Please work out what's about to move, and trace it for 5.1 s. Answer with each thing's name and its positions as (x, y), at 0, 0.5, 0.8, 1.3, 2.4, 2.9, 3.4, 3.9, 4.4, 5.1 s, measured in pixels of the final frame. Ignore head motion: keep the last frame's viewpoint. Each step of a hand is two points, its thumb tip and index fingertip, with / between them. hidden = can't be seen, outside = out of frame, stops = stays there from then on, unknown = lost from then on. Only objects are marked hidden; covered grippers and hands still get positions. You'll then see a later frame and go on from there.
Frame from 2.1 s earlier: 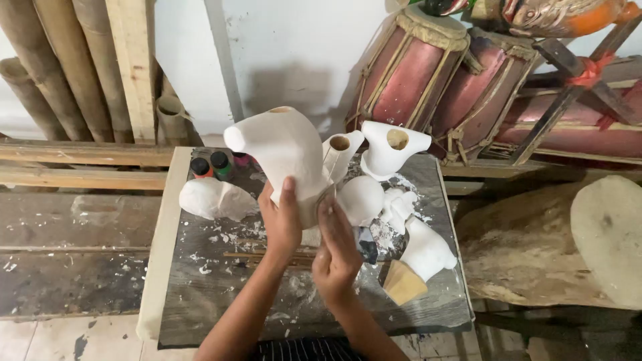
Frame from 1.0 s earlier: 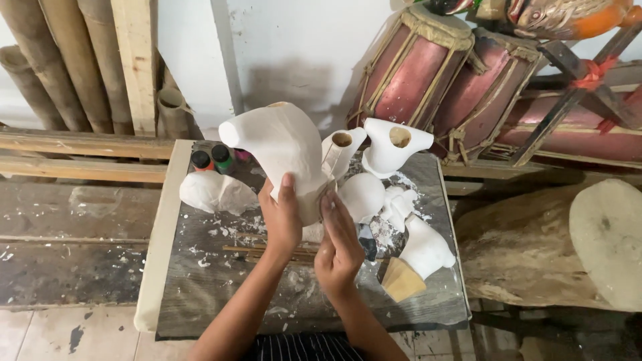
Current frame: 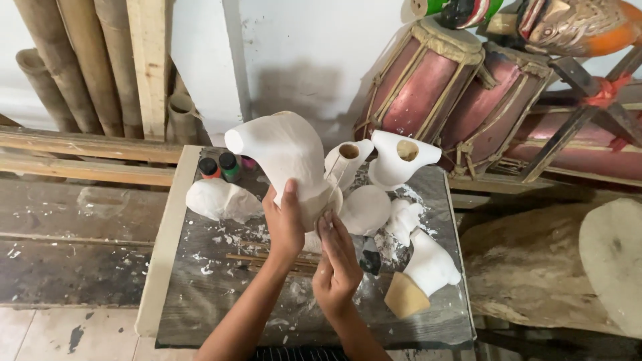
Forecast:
small gray-brown sandpaper piece: (324, 217) (323, 212) (324, 214) (323, 215) (320, 211) (322, 217) (318, 212) (324, 208) (323, 211) (337, 194)
left hand: (290, 183)/(302, 175) (289, 182)/(301, 171) (290, 182)/(302, 172) (291, 186)/(305, 181) (285, 181)/(298, 173) (287, 185)/(301, 178) (286, 183)/(299, 175) (291, 182)/(303, 180) (289, 184)/(300, 174) (296, 179)/(308, 190)
right hand: (327, 246)/(323, 225) (328, 243)/(322, 222) (326, 244)/(322, 224) (326, 247)/(324, 226) (328, 240)/(320, 220) (326, 245)/(322, 224) (329, 242)/(319, 221) (333, 240)/(324, 218) (330, 241)/(323, 219) (342, 221)/(340, 196)

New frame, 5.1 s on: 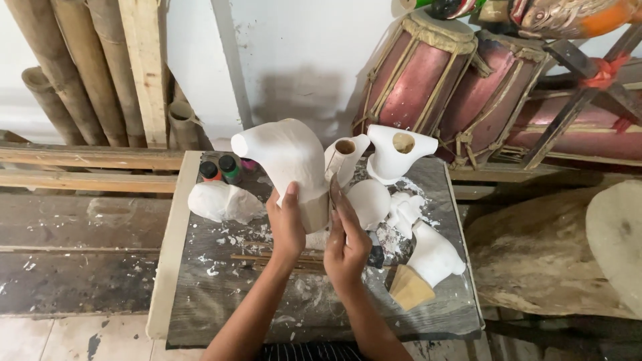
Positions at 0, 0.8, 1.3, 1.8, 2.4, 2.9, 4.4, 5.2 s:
white wooden puppet torso: (292, 168) (291, 167) (292, 169) (288, 170) (293, 164) (285, 162) (309, 178) (305, 222)
small gray-brown sandpaper piece: (332, 188) (333, 189) (330, 200) (326, 202) (328, 198) (318, 213) (371, 168) hidden
left hand: (291, 176)/(305, 186) (292, 184)/(303, 174) (291, 187)/(305, 179) (289, 188)/(301, 178) (293, 184)/(306, 182) (286, 182)/(300, 180) (317, 192)/(319, 197) (277, 234)/(313, 216)
right hand: (338, 214)/(335, 190) (336, 218)/(334, 194) (330, 229)/(333, 210) (329, 234)/(329, 214) (327, 240)/(326, 209) (319, 243)/(316, 223) (377, 194)/(374, 170) (374, 237)/(373, 202)

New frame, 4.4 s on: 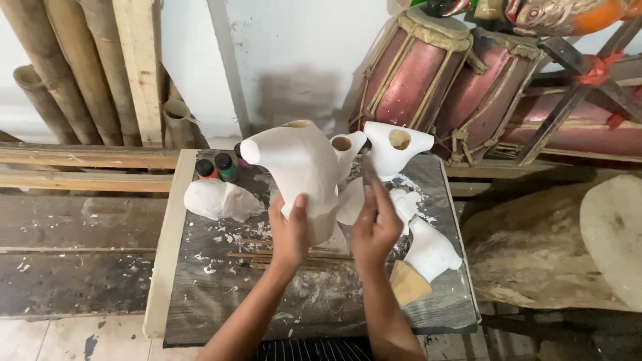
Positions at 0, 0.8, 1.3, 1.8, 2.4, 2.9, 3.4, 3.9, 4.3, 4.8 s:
white wooden puppet torso: (303, 173) (300, 218) (314, 252) (272, 274) (274, 260) (275, 269) (274, 265) (297, 259) (294, 248) (297, 239)
small gray-brown sandpaper piece: (365, 163) hidden hidden hidden (389, 234) hidden hidden hidden hidden hidden
dusty black sandpaper piece: (371, 250) (371, 250) (371, 250) (371, 250) (371, 250) (371, 250) (370, 245) (374, 243) (319, 266) (321, 258)
left hand: (312, 187)/(314, 193) (272, 230)/(308, 212) (322, 293)/(328, 244) (254, 274)/(266, 244) (224, 243)/(275, 223) (234, 258)/(270, 233) (234, 239)/(267, 231) (265, 246)/(293, 246) (273, 241)/(281, 214) (289, 246)/(282, 211)
right hand: (371, 188)/(368, 165) (368, 232)/(367, 197) (343, 218)/(335, 209) (321, 238)/(305, 230) (375, 252)/(387, 234) (410, 254)/(385, 230) (371, 261)/(372, 237) (376, 250)/(369, 236) (324, 283)/(321, 252) (330, 267)/(331, 241)

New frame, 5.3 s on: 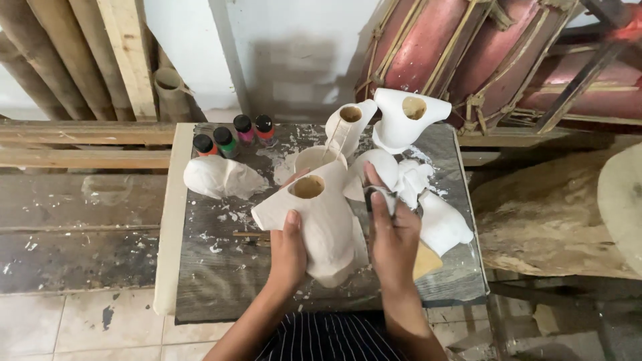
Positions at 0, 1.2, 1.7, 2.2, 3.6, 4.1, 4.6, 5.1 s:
white wooden puppet torso: (319, 221) (318, 206) (319, 203) (324, 202) (311, 205) (307, 222) (319, 234) (311, 230)
dusty black sandpaper piece: (379, 201) (349, 207) (350, 201) (364, 196) (361, 216) (385, 192) (354, 209) (348, 240)
left hand: (294, 211)/(297, 181) (306, 204)/(304, 186) (319, 206)/(300, 165) (334, 220)/(306, 167) (295, 212)/(293, 165) (277, 191)/(301, 195) (319, 252)/(311, 215) (333, 255)/(286, 183)
right hand: (376, 193)/(364, 176) (352, 214)/(352, 186) (353, 214)/(352, 186) (365, 200)/(354, 179) (362, 228)/(350, 211) (401, 204)/(405, 193) (361, 221)/(347, 185) (351, 269)/(349, 230)

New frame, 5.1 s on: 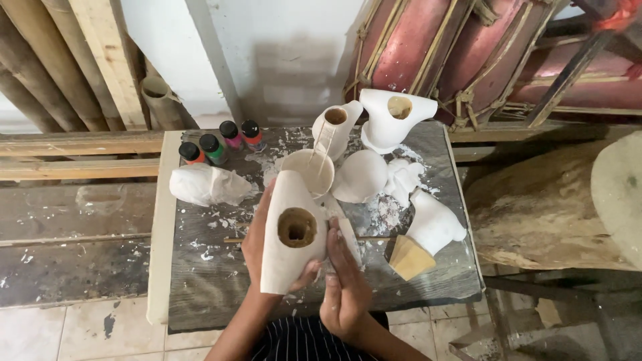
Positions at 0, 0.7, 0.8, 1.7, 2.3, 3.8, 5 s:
white wooden puppet torso: (295, 236) (275, 225) (275, 225) (280, 230) (279, 203) (323, 188) (301, 174)
dusty black sandpaper piece: (330, 246) (318, 254) (318, 241) (322, 238) (322, 230) hidden (336, 193)
left hand: (318, 261)/(268, 190) (301, 262)/(267, 218) (303, 264)/(268, 218) (318, 266)/(266, 206) (319, 241)/(258, 172) (346, 207)/(316, 140) (258, 123)/(308, 123)
right hand: (336, 274)/(333, 234) (319, 273)/(321, 235) (323, 260)/(325, 221) (329, 248)/(330, 208) (324, 247)/(326, 210) (369, 173)/(360, 135) (351, 222)/(336, 198)

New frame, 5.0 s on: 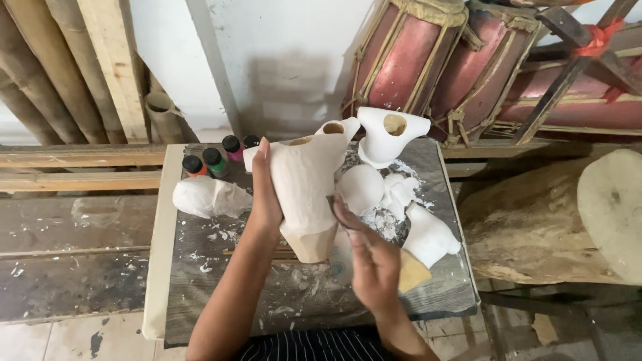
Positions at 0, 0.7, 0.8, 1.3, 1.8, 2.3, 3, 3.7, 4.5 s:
white wooden puppet torso: (304, 191) (311, 207) (309, 202) (314, 195) (316, 205) (330, 208) (314, 198) (312, 184) (318, 195)
dusty black sandpaper piece: (339, 209) (341, 190) (339, 190) (325, 222) (335, 231) (331, 227) (326, 222) (322, 220) (335, 203)
left hand: (265, 142)/(312, 142) (269, 155)/(274, 151) (273, 159)/(280, 151) (306, 154)/(307, 146) (293, 190)/(322, 149) (359, 264)/(344, 170) (281, 156)/(315, 161) (274, 182)/(299, 141) (321, 201)/(322, 145)
right hand: (353, 237)/(338, 213) (351, 224)/(341, 194) (344, 227)/(337, 198) (330, 235)/(319, 208) (339, 228)/(327, 196) (345, 217)/(321, 176) (337, 248)/(324, 214) (332, 252)/(319, 227) (341, 217)/(334, 181)

